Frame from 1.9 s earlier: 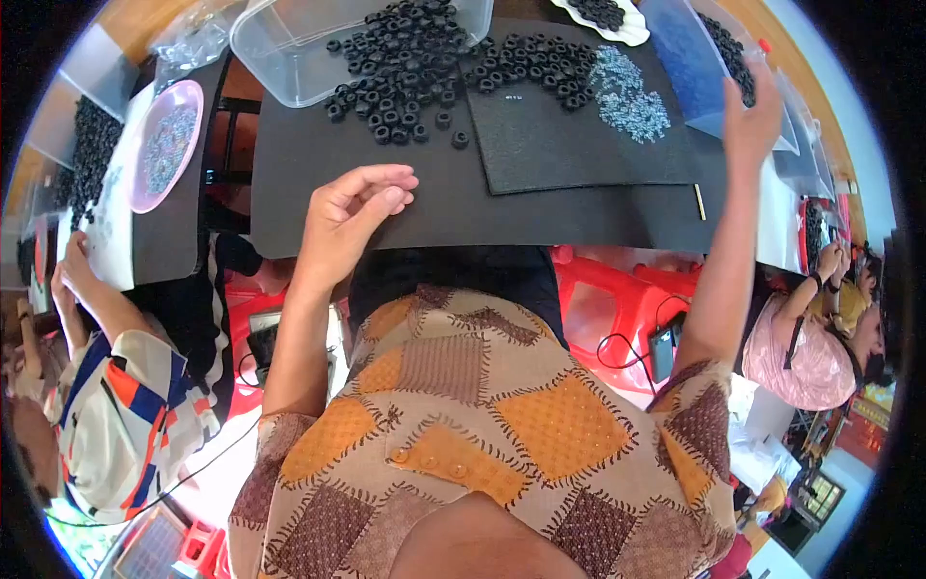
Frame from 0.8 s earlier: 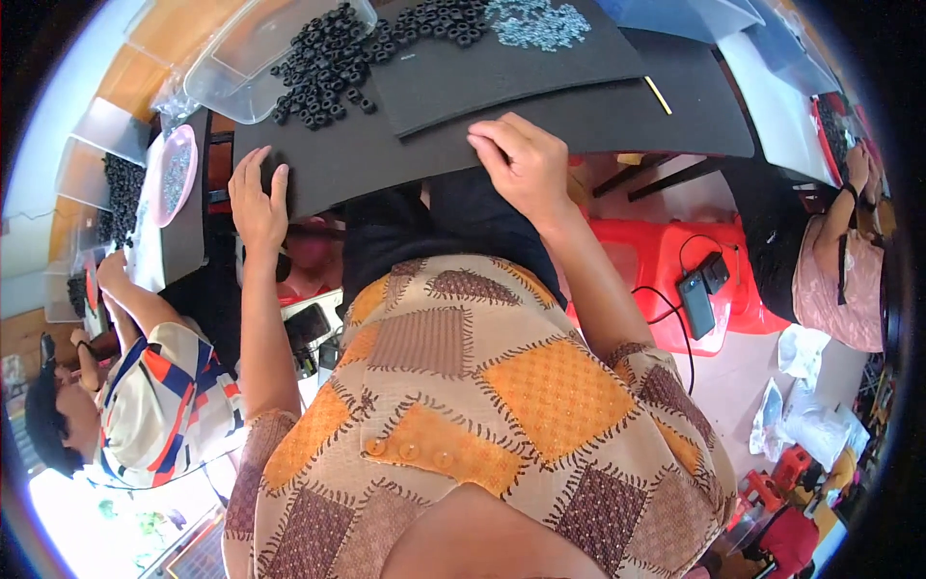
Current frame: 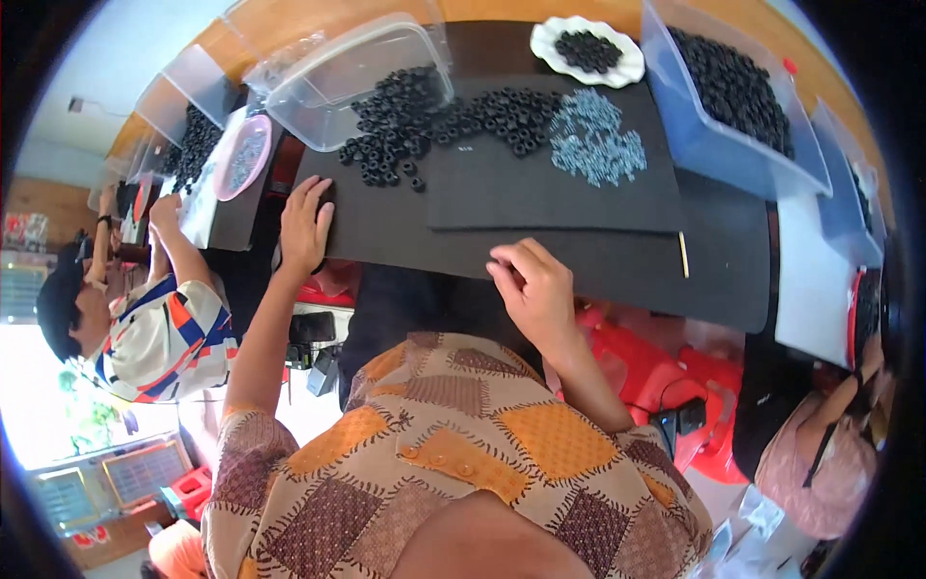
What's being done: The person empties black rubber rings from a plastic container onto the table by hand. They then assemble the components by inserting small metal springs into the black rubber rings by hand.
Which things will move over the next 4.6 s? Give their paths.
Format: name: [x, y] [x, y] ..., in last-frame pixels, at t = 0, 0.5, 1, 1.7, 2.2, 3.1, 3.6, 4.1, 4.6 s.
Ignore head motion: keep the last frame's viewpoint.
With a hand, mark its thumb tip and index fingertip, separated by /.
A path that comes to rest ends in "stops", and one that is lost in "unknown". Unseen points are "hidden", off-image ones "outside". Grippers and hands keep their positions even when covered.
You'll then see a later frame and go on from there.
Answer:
pile of black rubber rings: [394, 124] [394, 124] [394, 124] [394, 124] [394, 124] [394, 124] [419, 132] [423, 137] [412, 136]
left hand: [329, 206]/[326, 182] [334, 209]/[329, 184] [340, 207]/[335, 181] [343, 213]/[338, 186] [337, 229]/[346, 202] [347, 208]/[348, 182] [417, 104]/[407, 76] [436, 125]/[435, 100] [396, 97]/[393, 82]
right hand: [494, 267]/[500, 259] [498, 265]/[500, 258] [507, 258]/[505, 248] [534, 244]/[531, 233] [534, 264]/[529, 247] [529, 235]/[528, 223] stops

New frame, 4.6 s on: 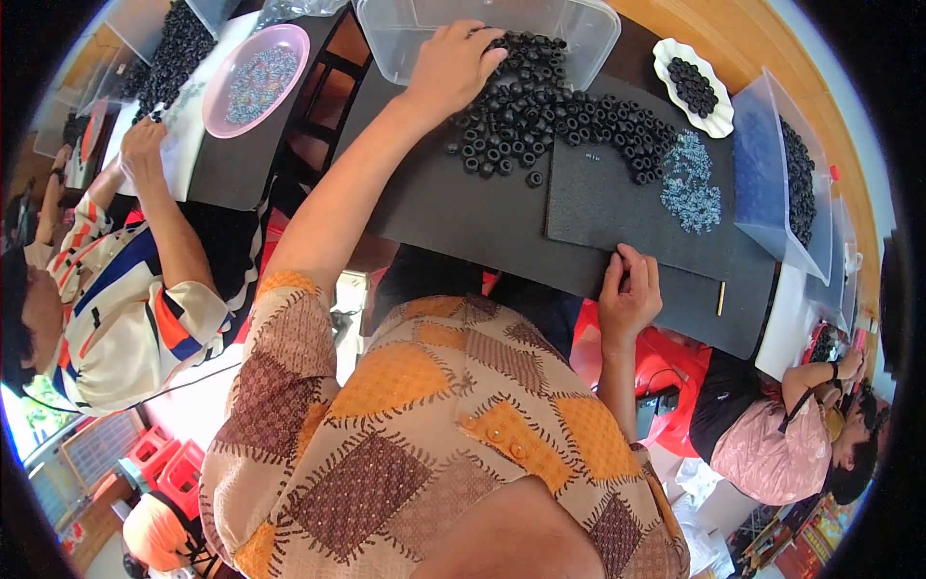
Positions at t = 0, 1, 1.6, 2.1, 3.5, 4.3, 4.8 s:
handful of black rubber rings: hidden hidden hidden [507, 173] [497, 194] [492, 192] [511, 184]
left hand: [502, 55]/[499, 35] [511, 67]/[517, 59] [529, 180]/[541, 136] [453, 175]/[454, 141] [491, 206]/[492, 179] [485, 204]/[487, 177] [505, 198]/[507, 166]
right hand: [619, 258]/[622, 248] [617, 257]/[621, 248] [620, 254]/[623, 246] [564, 217]/[577, 188] [509, 206]/[506, 182] [506, 203]/[503, 181] [525, 195]/[521, 176]

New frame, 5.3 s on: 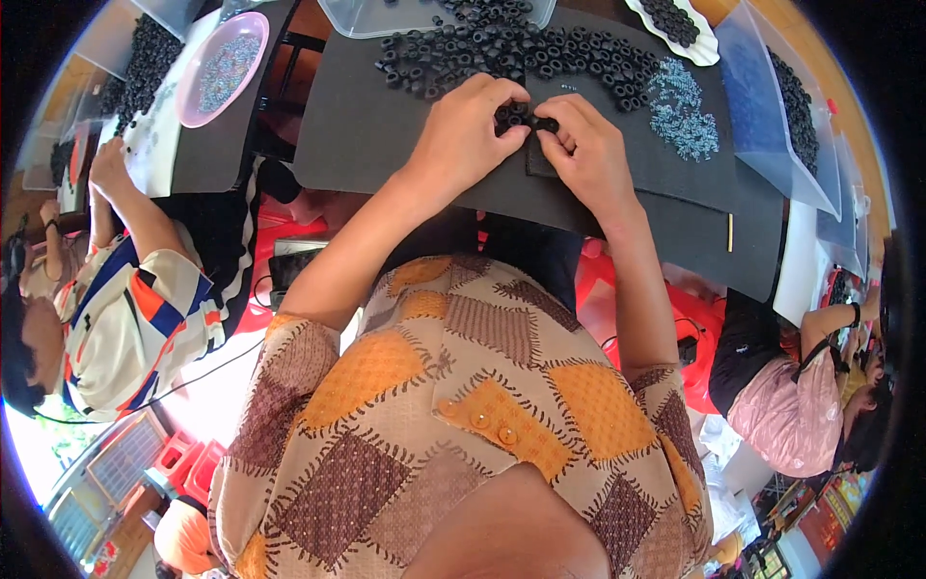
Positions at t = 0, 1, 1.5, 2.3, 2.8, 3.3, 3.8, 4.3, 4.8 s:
clear plastic container: [431, 13] [431, 13] [431, 13] [431, 13] [431, 13] [431, 13] [431, 13] outside outside
pile of black rubber rings: [460, 51] [460, 51] [460, 51] [454, 49] [488, 54] [483, 58] [482, 65] [472, 73] [479, 80]
handful of black rubber rings: [522, 119] [602, 114] [596, 109] stops
left hand: [523, 128]/[522, 95] [499, 113]/[500, 95] [500, 114]/[512, 99] [379, 61]/[392, 37] [440, 4]/outside [489, 2]/outside [515, 3]/outside [518, 2]/outside [501, 35]/[508, 20]
right hand: [546, 135]/[541, 115] [625, 122]/[618, 99] [611, 113]/[609, 99] [591, 100]/[596, 92] [587, 97]/[592, 91] [580, 96]/[588, 83] [568, 27]/outside outside outside

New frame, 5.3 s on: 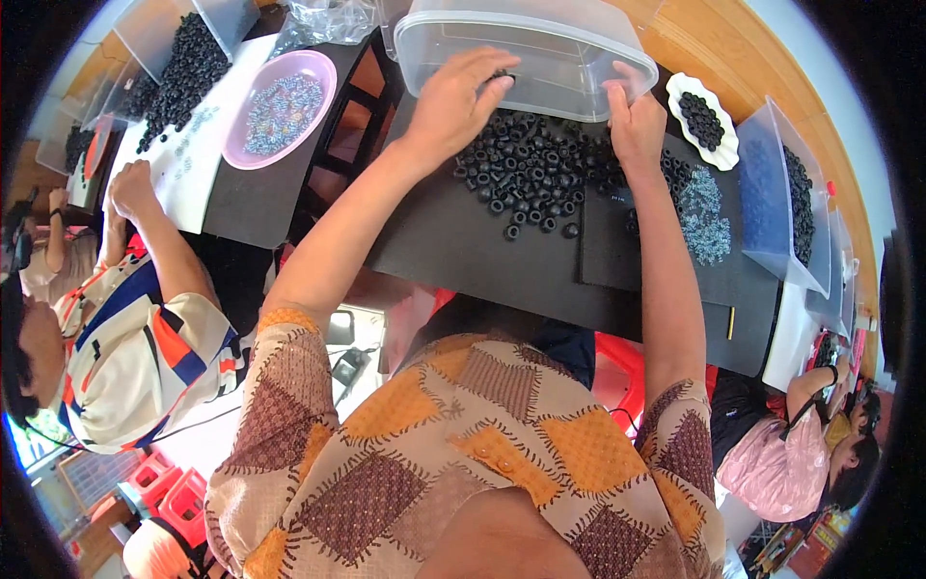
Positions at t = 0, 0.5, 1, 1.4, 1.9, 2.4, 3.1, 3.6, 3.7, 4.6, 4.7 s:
clear plastic container: [524, 51] [514, 42] [510, 26] [491, 8] [494, 18] [503, 33] hidden hidden hidden hidden hidden
pile of black rubber rings: [527, 168] [530, 169] [521, 162] [521, 162] [521, 164] [530, 170] [522, 147] stops
left hand: [512, 88]/[518, 64] [519, 113]/[525, 85] [472, 92]/[477, 68] [503, 98]/[499, 73] [527, 91]/[529, 72] [537, 106]/[542, 93] [438, 174]/[435, 133] [515, 246]/[524, 173] [520, 236]/[530, 166] [545, 235]/[556, 217] [544, 234]/[554, 218]
right hand: [613, 84]/[611, 69] [609, 77]/[612, 72] [601, 57]/[615, 45] [577, 28]/[595, 27] [586, 24]/[610, 4] [612, 78]/[618, 53] [668, 253]/[672, 240] [652, 252]/[672, 231] [642, 248]/[666, 223] [630, 194]/[634, 190] [641, 195]/[645, 193]

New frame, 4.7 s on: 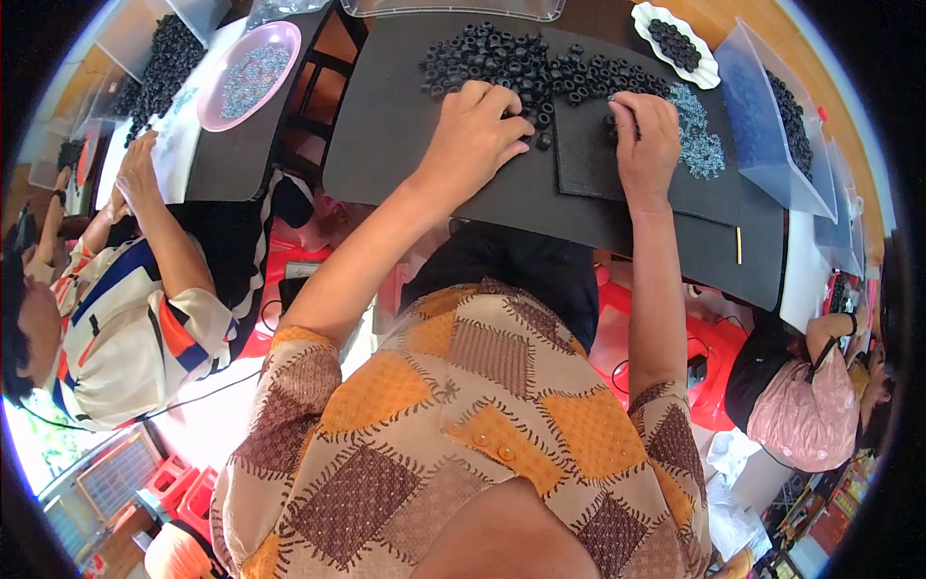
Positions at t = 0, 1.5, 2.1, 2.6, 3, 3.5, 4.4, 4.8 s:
black rubber ring: [518, 127] [508, 151] [517, 171] [490, 146] [478, 133] [486, 140] [507, 162] [511, 166]
small metal spring: hidden [529, 155] [522, 169] [491, 146] [479, 131] [486, 139] hidden hidden
small black plastic insert: hidden hidden hidden hidden hidden [544, 99] [522, 164] [522, 168]
left hand: [521, 151]/[527, 132] [484, 154]/[501, 133] [508, 182]/[507, 161] [477, 156]/[485, 134] [465, 144]/[472, 121] [477, 154]/[483, 127] [499, 174]/[501, 151] [506, 178]/[507, 153]
right hand: [615, 102]/[619, 98] [538, 166]/[542, 154] [531, 175]/[532, 162] [556, 120]/[554, 102] [537, 104]/[534, 97] [547, 112]/[539, 98] [527, 175]/[526, 157] [531, 180]/[528, 168]

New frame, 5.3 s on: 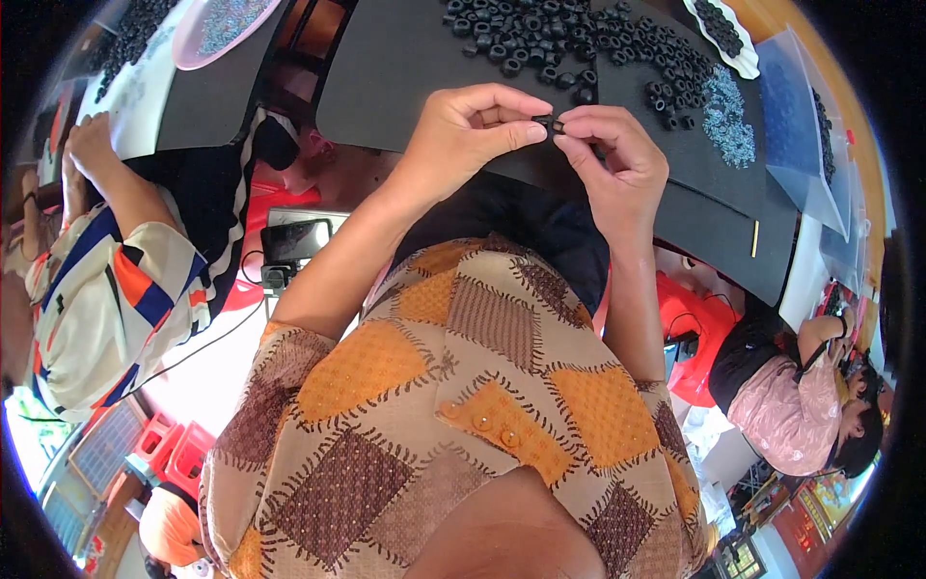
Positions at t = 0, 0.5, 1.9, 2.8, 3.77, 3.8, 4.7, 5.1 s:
black rubber ring: [544, 124] [538, 119] [521, 122] [512, 128] [521, 127] [521, 126] [537, 138] [539, 126]
small black plastic insert: [558, 127] [552, 128] [533, 125] hidden hidden hidden hidden hidden
left hand: [537, 133]/[542, 110] [525, 126]/[533, 105] [514, 129]/[519, 109] [510, 135]/[517, 103] [529, 140]/[528, 117] [526, 139]/[525, 117] [520, 142]/[521, 126] [536, 136]/[532, 118]
right hand: [562, 139]/[565, 126] [555, 138]/[561, 127] [534, 134]/[543, 123] [527, 136]/[531, 120] [536, 129]/[544, 125] [537, 129]/[544, 125] [541, 60]/outside [561, 59]/[563, 16]

